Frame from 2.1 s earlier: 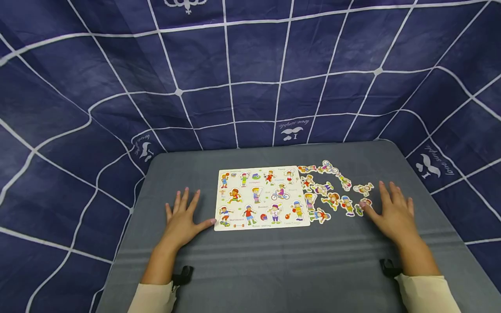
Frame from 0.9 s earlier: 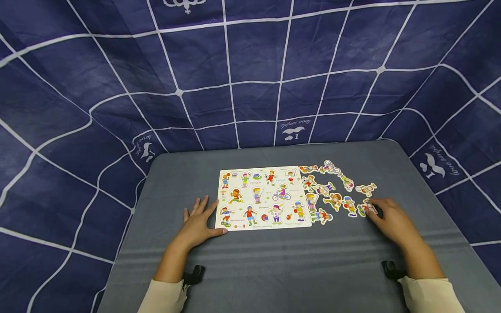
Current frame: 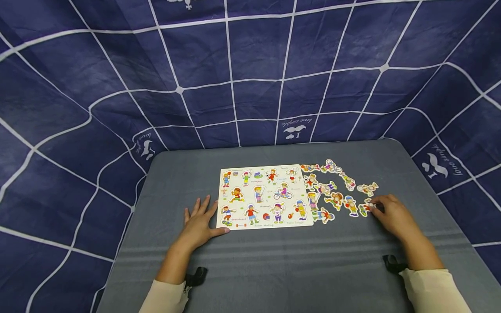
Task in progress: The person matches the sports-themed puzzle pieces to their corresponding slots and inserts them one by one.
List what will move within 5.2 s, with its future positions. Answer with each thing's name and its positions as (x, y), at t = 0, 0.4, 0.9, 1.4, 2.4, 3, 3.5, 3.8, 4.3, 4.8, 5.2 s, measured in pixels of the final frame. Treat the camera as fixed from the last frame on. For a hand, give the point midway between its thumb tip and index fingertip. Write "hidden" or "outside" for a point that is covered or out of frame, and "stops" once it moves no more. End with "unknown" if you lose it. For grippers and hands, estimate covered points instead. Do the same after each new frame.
skateboarder puzzle piece: (366, 208) (365, 208) (367, 208) (369, 207) (354, 206) (332, 210) (315, 211) (308, 211) (297, 210) (281, 211) (265, 213)
left hand: (219, 217) (224, 216) (229, 214) (228, 214) unknown
right hand: (373, 209) (373, 209) (374, 209) (374, 206) (357, 203) (334, 206) (315, 210) (307, 209) (295, 208) (278, 209) (262, 210)

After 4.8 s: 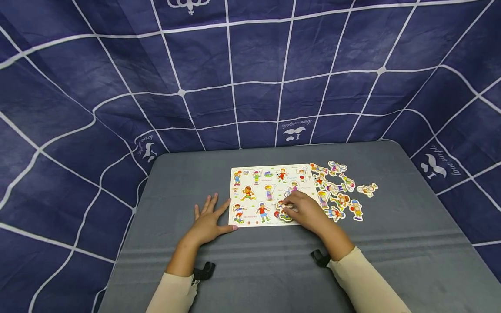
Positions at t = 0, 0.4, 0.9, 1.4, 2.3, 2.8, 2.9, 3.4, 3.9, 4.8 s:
skateboarder puzzle piece: (283, 211) (267, 213) (253, 214) (243, 215) (239, 215) stops
right hand: (280, 209) (264, 210) (248, 213) (238, 215) (233, 213) (234, 213) (234, 213) (235, 213) (244, 207) (268, 201)

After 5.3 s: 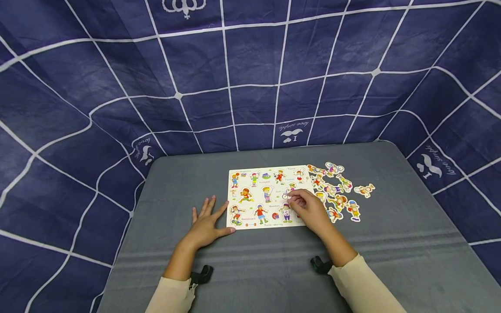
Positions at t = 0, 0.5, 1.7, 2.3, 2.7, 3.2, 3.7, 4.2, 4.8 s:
red-shirted roller skater puzzle piece: hidden (333, 215) (333, 215) (331, 214) (331, 213) (329, 211) (319, 210) (307, 208) (293, 208)
right hand: (287, 200) (309, 201) (330, 215) (331, 217) (331, 215) (326, 210) (317, 210) (305, 209) (290, 208)

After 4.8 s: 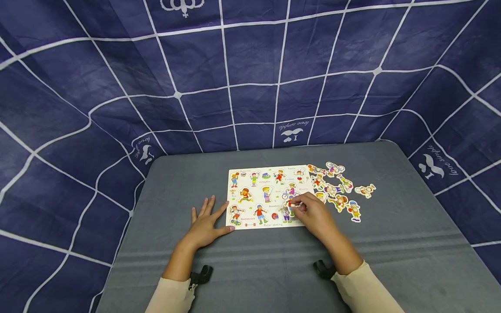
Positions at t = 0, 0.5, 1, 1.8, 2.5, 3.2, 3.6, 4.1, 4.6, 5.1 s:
red-shirted roller skater puzzle piece: (292, 209) (277, 211) (265, 213) (262, 216) stops
right hand: (289, 208) (274, 212) (263, 215) (257, 217) (256, 218) (263, 210) (276, 204) (295, 199) (310, 198) (323, 198)

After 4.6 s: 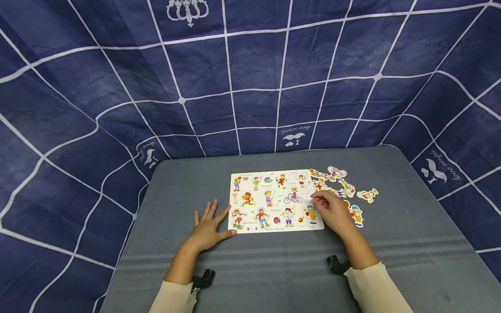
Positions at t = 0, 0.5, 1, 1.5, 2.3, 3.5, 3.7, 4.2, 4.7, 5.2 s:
purple-shirted blond golfer puzzle piece: (323, 205) (323, 205) (323, 205) (322, 206) (323, 205) (315, 201) (310, 200) (297, 200) (284, 200) (270, 200)
right hand: (312, 201) (324, 202) (324, 205) (323, 207) (323, 208) (315, 202) (310, 202) (295, 201) (282, 202) (271, 203)

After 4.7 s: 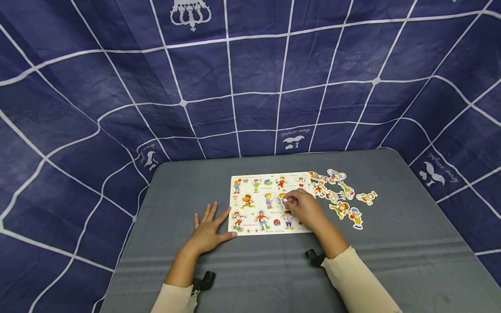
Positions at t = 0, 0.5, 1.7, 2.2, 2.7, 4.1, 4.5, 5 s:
purple-shirted blond golfer puzzle piece: (284, 202) (270, 202) stops
right hand: (282, 204) (272, 205) (266, 203) (266, 199) (275, 193) (312, 193) (325, 199) (342, 202)

